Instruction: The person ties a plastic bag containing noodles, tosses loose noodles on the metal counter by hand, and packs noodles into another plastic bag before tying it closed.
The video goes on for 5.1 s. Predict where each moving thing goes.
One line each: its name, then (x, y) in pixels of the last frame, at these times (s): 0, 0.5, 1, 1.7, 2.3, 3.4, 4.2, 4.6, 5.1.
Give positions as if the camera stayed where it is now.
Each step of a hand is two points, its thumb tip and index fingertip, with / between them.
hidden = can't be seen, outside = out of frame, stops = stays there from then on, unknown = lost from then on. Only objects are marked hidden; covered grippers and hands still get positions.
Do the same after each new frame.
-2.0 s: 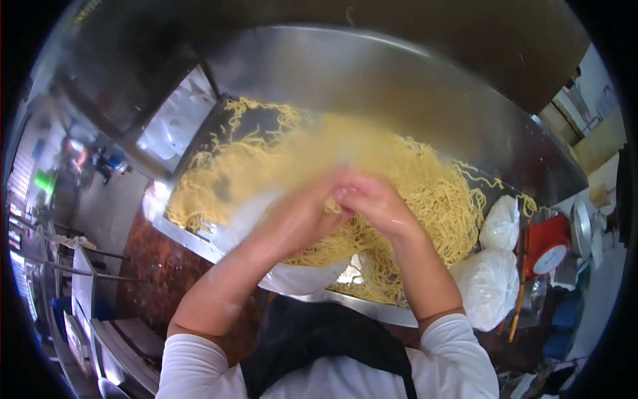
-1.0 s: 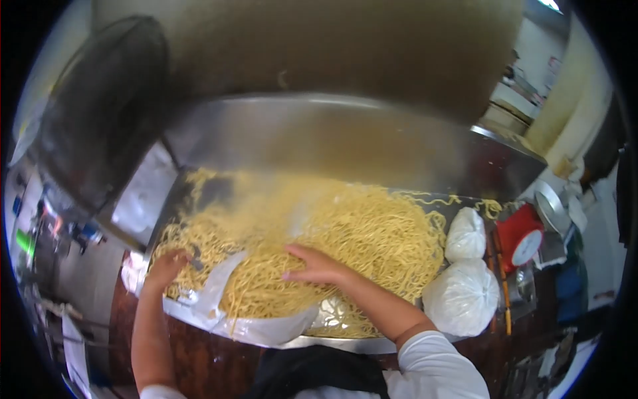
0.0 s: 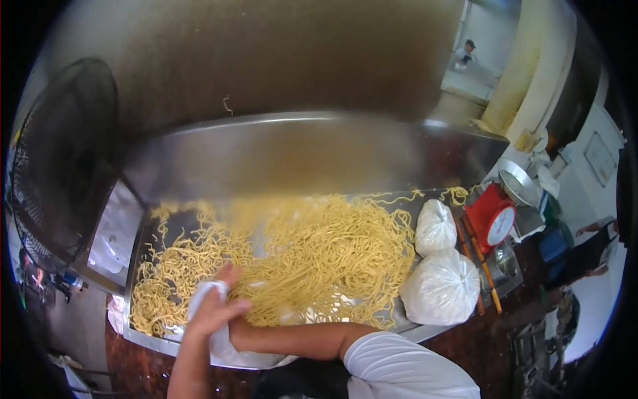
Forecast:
white plastic bag of noodles with handles: (244, 324) (234, 314) (253, 324) (243, 326) (229, 322) (236, 324) (233, 320) (246, 337) (222, 337)
handful of yellow noodles: hidden (272, 322) (278, 271) (257, 273) (287, 281) hidden hidden hidden hidden
handful of yellow noodles: hidden hidden hidden hidden hidden hidden hidden (219, 290) (243, 298)
left hand: (247, 304)/(241, 274) (278, 290)/(280, 278) (228, 314)/(221, 301) (254, 272)/(253, 258) (221, 313)/(218, 298) (208, 325)/(201, 312) (185, 326)/(183, 312) (252, 317)/(248, 278) (236, 308)/(233, 285)
right hand: (204, 329)/(201, 323) (263, 341)/(254, 328) (326, 226)/(331, 230) (262, 270)/(255, 264) (378, 231)/(374, 228) (232, 283)/(238, 278) (291, 313)/(284, 296) (222, 297)/(210, 276) (292, 303)/(287, 291)

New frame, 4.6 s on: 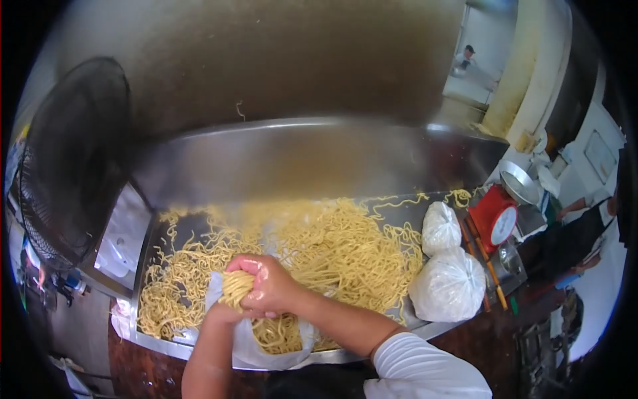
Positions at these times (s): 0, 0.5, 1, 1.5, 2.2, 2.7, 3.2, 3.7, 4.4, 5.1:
white plastic bag of noodles with handles: (267, 331) (256, 332) (253, 328) (248, 325) (225, 343) (230, 319) (240, 319) (262, 329) (248, 319) (242, 321)
handful of yellow noodles: (237, 287) (259, 297) (302, 280) (362, 246) hidden hidden hidden hidden hidden hidden
handful of yellow noodles: hidden hidden hidden hidden hidden hidden hidden (225, 283) (279, 286) (369, 210)
left hand: (269, 315)/(265, 276) (254, 305)/(249, 284) (241, 331)/(227, 316) (216, 318)/(208, 306) (199, 289)/(213, 280) (146, 321)/(164, 316) (149, 331)/(174, 310) (256, 310)/(241, 275) (211, 328)/(204, 316) (193, 348)/(187, 346)
right hand: (242, 293)/(230, 272) (307, 302)/(301, 290) (368, 223)/(366, 209) (387, 229)/(383, 216) (204, 315)/(196, 305) (216, 286)/(219, 274) (301, 320)/(294, 296) (234, 279)/(225, 266) (318, 248)/(317, 245) (370, 207)/(374, 201)

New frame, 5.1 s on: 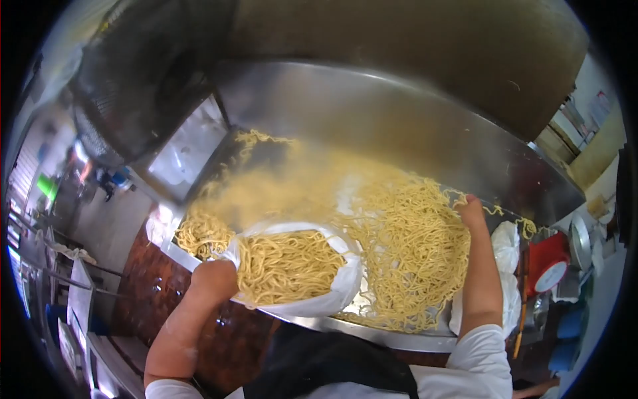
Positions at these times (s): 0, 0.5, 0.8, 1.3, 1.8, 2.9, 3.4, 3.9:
white plastic bag of noodles with handles: (294, 267) (295, 269) (288, 275) (295, 270) (301, 269) (292, 269) (335, 277) (344, 273)
left hand: (230, 280)/(224, 276) (244, 255)/(241, 254) (239, 236)/(258, 234) (202, 237)/(240, 236) (191, 236)/(231, 238) (298, 289)/(294, 290) (298, 265)/(300, 277) (316, 262)/(315, 271)
right hand: (456, 200)/(460, 195) (344, 257)/(339, 241) (305, 264)/(305, 252) (348, 278)/(352, 270) (354, 266)/(351, 261) (304, 312)/(305, 296) (414, 327)/(413, 314) (427, 328)/(422, 317)

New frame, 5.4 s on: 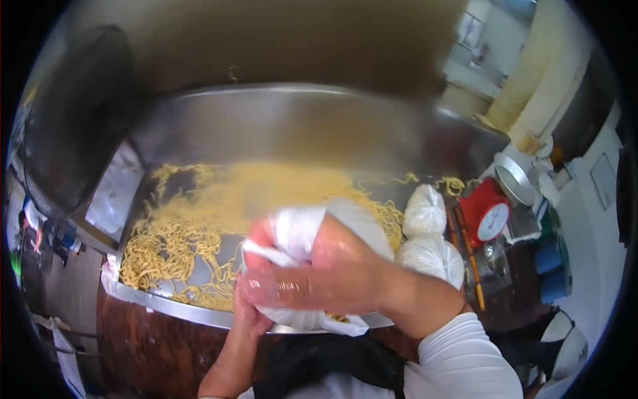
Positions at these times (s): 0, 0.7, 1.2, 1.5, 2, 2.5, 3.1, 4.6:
white plastic bag of noodles with handles: (324, 259) (529, 178) (537, 162) (527, 167) stops
left hand: (239, 272)/(272, 265) (512, 175)/(508, 176) (528, 158)/(521, 160) (505, 162)/(495, 169) (466, 174)/(464, 178) (453, 185)/(447, 185) (378, 265)/(352, 253) (521, 190)/(520, 174)
right hand: (242, 289)/(251, 280) (589, 107)/(580, 120) (577, 107)/(571, 100) (560, 116)/(555, 122) (554, 121)/(554, 127) (560, 135)/(559, 145) (563, 168)/(562, 167) (539, 160)/(538, 155)

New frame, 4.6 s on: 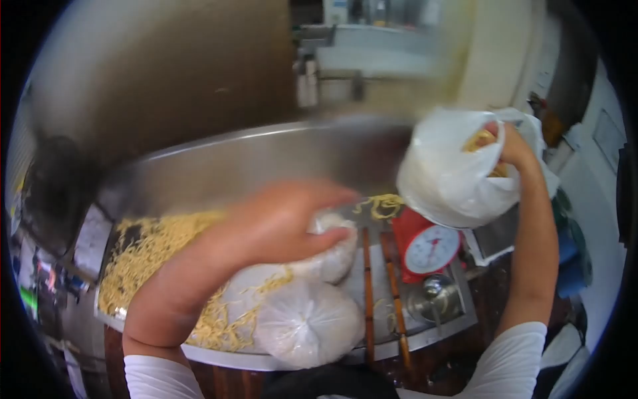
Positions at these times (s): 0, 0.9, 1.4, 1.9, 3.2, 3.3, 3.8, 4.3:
small bunch of yellow noodles: hidden (478, 98) (461, 95) (434, 92) hidden hidden hidden hidden
left hand: (339, 238)/(348, 205) (476, 64)/(476, 72) unknown
right hand: (480, 147)/(480, 139) (498, 108)/(495, 87) unknown

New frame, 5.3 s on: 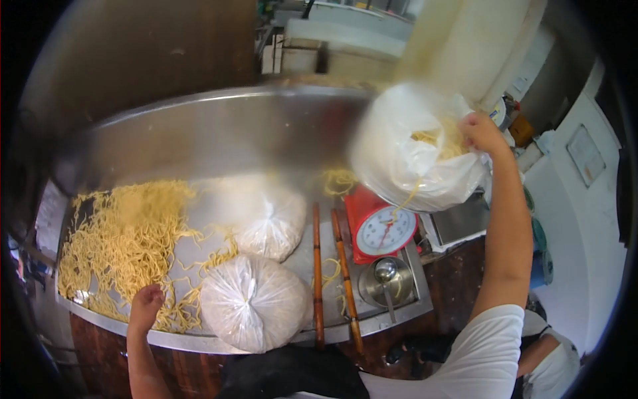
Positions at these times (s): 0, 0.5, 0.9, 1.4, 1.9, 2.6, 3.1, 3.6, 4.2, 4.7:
long yellow noodle strand: hidden hidden hidden (308, 90) (217, 123) hidden hidden hidden hidden hidden
few long yellow noodle strands: hidden hidden hidden hidden hidden hidden hidden hidden (310, 26) (162, 34)
left hand: (161, 296)/(157, 285) (167, 299)/(163, 287) (167, 295)/(163, 284) (163, 295)/(160, 287) (166, 307)/(163, 297) (185, 301)/(181, 289) (188, 298)/(183, 285) (189, 275)/(184, 257) outside unknown
right hand: (462, 129)/(460, 127) (448, 125)/(458, 133) (473, 57)/(472, 66) outside (279, 69)/(281, 81) (467, 128)/(470, 105) (445, 153)/(436, 139) (464, 129)/(462, 106) unknown

